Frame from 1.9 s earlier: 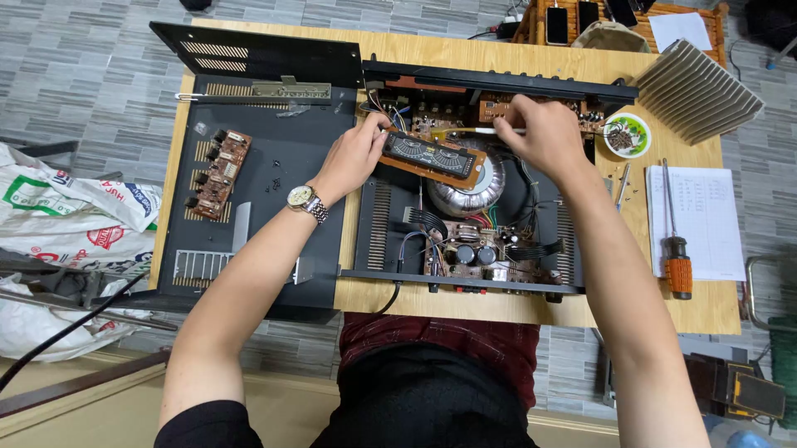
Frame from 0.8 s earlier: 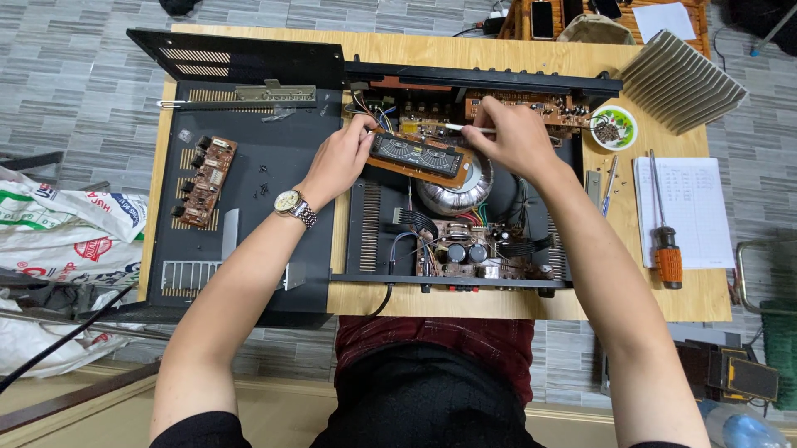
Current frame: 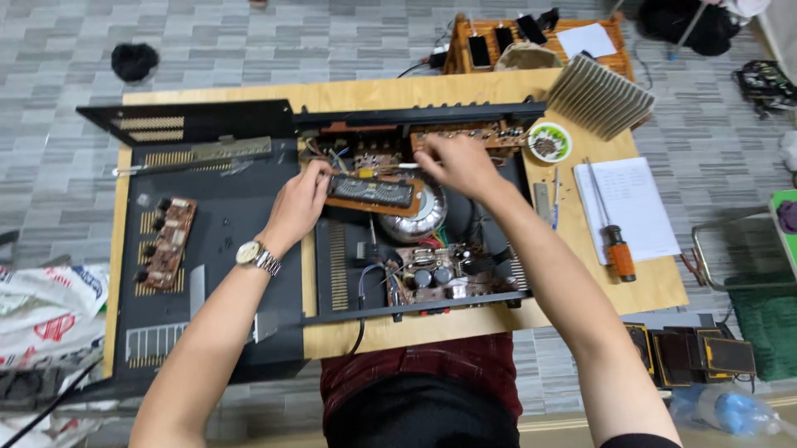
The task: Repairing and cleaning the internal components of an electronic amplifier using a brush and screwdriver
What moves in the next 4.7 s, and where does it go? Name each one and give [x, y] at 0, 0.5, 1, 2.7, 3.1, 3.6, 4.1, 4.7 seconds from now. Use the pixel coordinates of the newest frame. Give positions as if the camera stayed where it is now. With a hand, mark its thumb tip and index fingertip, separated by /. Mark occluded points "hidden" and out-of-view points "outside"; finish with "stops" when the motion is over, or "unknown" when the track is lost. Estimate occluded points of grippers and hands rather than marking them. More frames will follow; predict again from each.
yellow brush with white handle: [405, 165] [423, 125] hidden hidden [418, 145] [412, 165] [424, 167] [426, 169]
right hand: [417, 158]/[429, 159] [440, 139]/[442, 134] unknown

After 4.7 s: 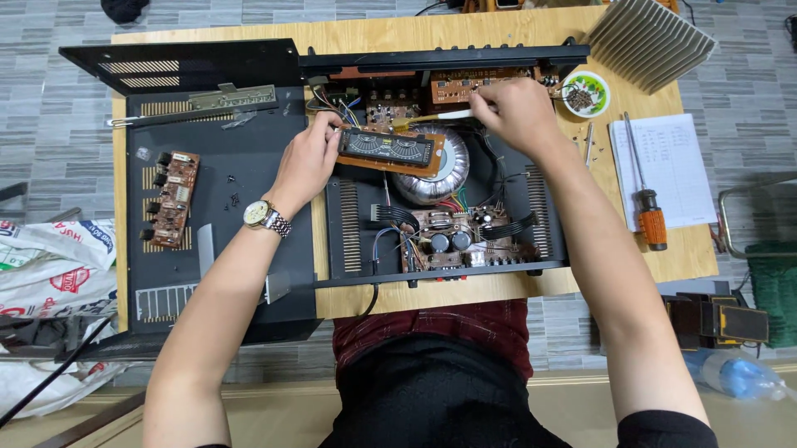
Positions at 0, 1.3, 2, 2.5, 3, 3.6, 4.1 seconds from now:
orange circuit board with meter display: [386, 149] [383, 150] [372, 150] [369, 150] [384, 148] stops
yellow brush with white handle: [446, 116] [428, 120] [438, 123] [449, 113] [436, 112] stops
right hand: [474, 95]/[495, 117] [461, 103]/[478, 119] [459, 105]/[472, 122] [475, 94]/[481, 124] [459, 94]/[452, 100] [470, 98]/[491, 122] [472, 99]/[491, 120]

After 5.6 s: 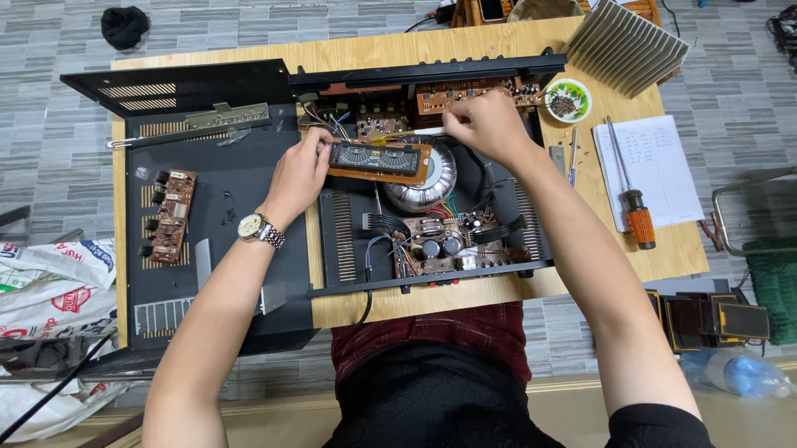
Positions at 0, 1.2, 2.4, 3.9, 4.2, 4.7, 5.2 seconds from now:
yellow brush with white handle: [421, 132] [699, 268] [421, 106] [431, 134] [445, 130] [437, 136] [434, 140]
right hand: [448, 115]/[469, 134] [688, 267]/[579, 251] [451, 114]/[468, 125] [447, 123]/[472, 145] [460, 119]/[481, 139] [454, 130]/[475, 148] [449, 133]/[452, 141]

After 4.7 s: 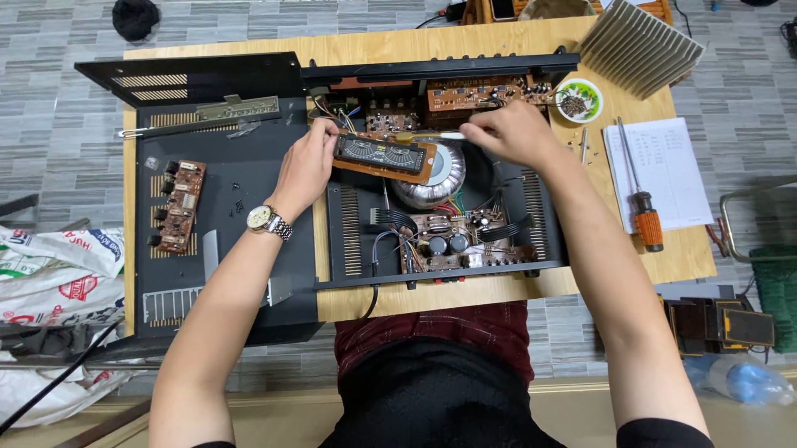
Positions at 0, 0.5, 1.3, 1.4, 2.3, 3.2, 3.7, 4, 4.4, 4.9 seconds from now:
yellow brush with white handle: [446, 134] [443, 138] [453, 132] [465, 128] [466, 135] [445, 154] [454, 147] [460, 139] [445, 155] [438, 156]
right hand: [463, 129]/[484, 147] [458, 131]/[461, 139] [459, 119]/[480, 137] [475, 113]/[493, 129] [482, 120]/[493, 137] [444, 130]/[465, 141] [464, 118]/[474, 128] [478, 108]/[482, 122] [455, 126]/[470, 141] [449, 124]/[465, 138]

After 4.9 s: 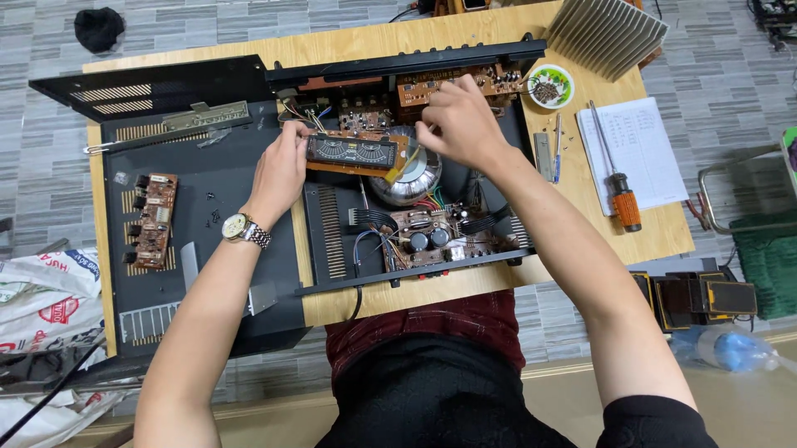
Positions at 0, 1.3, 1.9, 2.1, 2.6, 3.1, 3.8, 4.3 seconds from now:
yellow brush with white handle: [413, 152] [405, 143] [404, 146] [396, 146] [404, 144] [385, 151] [357, 160] [360, 156]
left hand: [302, 142]/[305, 137] [305, 136]/[316, 138] [318, 142]/[315, 141] [319, 143]/[315, 141] [319, 145]/[316, 143] [321, 145]/[315, 141] [328, 149]/[320, 141] [317, 148]/[314, 149]
right hand: [421, 119]/[439, 133] [409, 127]/[438, 134] [410, 128]/[432, 129] [406, 139]/[423, 132] [415, 138]/[429, 126] [394, 150]/[401, 136] [369, 160]/[376, 144] [368, 160]/[381, 141]

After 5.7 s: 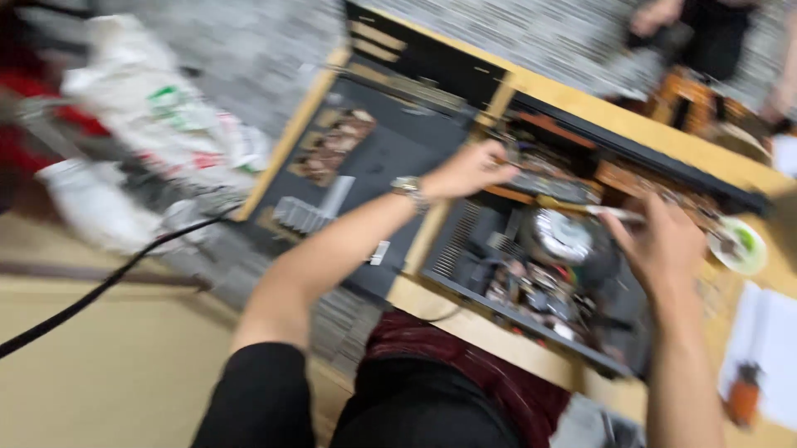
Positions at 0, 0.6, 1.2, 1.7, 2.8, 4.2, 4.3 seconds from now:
orange circuit board with meter display: [545, 189] [539, 184] [542, 185] [535, 189] [526, 199] stops
yellow brush with white handle: [598, 210] [615, 211] [626, 186] [606, 196] [606, 197] stops
left hand: [515, 173]/[509, 165] [508, 171]/[501, 162] [510, 166]/[507, 158] [508, 160]/[513, 155] [504, 162]/[508, 156] stops
right hand: [604, 214]/[632, 210] [622, 211]/[647, 215] [642, 199]/[649, 212] [627, 201]/[636, 212] [623, 200]/[633, 209] [623, 201]/[628, 217] [621, 201]/[627, 218]

